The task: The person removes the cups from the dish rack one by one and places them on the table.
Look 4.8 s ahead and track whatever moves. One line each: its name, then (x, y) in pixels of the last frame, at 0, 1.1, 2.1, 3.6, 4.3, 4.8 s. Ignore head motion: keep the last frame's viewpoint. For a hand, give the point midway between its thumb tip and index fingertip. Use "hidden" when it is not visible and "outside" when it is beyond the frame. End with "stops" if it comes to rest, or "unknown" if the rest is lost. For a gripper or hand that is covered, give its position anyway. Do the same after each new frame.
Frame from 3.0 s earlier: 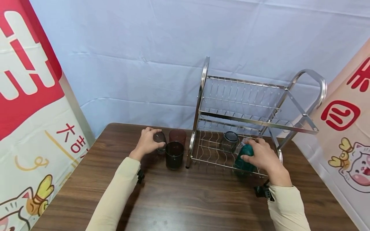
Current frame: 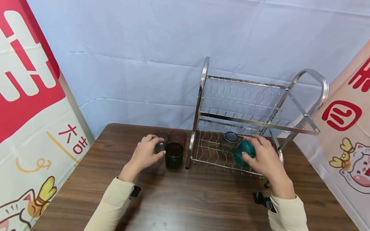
teal cup: (245, 154) (230, 160) (213, 169) (201, 164) (183, 167) (166, 173)
left hand: (169, 146) (184, 159) (191, 167) (192, 161) (177, 162) (166, 166)
right hand: (248, 146) (236, 154) (228, 160) (222, 157) (221, 162) (223, 163)

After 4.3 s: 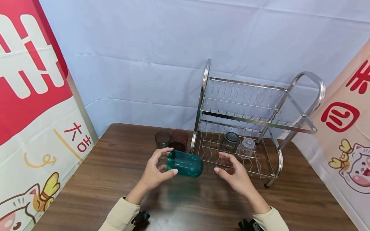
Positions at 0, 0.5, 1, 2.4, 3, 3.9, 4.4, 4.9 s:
teal cup: (185, 164) (169, 173) (159, 167) (158, 153) (160, 155) (160, 154) (161, 153) (159, 151)
left hand: (179, 159) (168, 163) (164, 158) (165, 145) (166, 147) (166, 147) (168, 147) (172, 151)
right hand: (221, 160) (224, 162) (224, 161) (230, 141) (229, 135) (229, 137) (229, 135) (230, 139)

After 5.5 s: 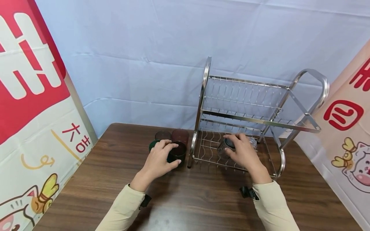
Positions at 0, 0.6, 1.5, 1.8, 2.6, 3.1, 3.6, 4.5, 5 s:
gray glass cup: (227, 148) (221, 149) (211, 151) (209, 151) (204, 153) (195, 158) (188, 162) (174, 168) (166, 170)
left hand: (183, 153) (197, 154) (207, 153) (206, 151) (202, 153) (196, 156) (193, 159) (182, 163) (175, 163)
right hand: (229, 143) (225, 146) (225, 147) (223, 147) (222, 149) (225, 153) (230, 155) (241, 148) (245, 146)

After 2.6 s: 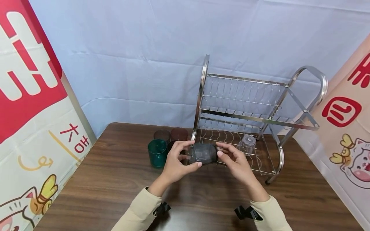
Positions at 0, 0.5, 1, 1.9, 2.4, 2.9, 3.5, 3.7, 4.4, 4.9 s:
gray glass cup: (203, 153) (193, 158) (187, 162) (174, 169) (165, 171) (159, 170) (157, 169) (156, 170) (155, 171) (154, 172)
left hand: (201, 152) (195, 155) (192, 158) (181, 163) (174, 163) (168, 163) (167, 166) (166, 167) stops
right hand: (221, 148) (224, 152) (229, 153) (240, 147) (244, 144) (246, 143) (245, 142) stops

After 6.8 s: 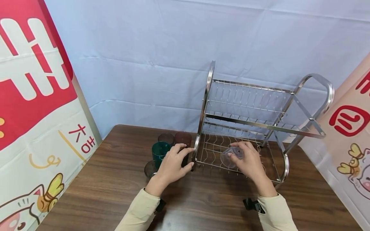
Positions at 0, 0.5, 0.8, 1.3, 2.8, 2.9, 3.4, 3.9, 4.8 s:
clear glass cup: (231, 157) (226, 157) (224, 156) (217, 156) (204, 164) (202, 166) (196, 172) (188, 172) (185, 173)
left hand: (197, 156) (205, 155) (208, 154) (214, 155) (209, 161) (209, 163) (203, 169) (197, 172) (191, 171)
right hand: (234, 150) (231, 151) (231, 150) (228, 150) (221, 158) (220, 160) (213, 168) (208, 172) (199, 177)

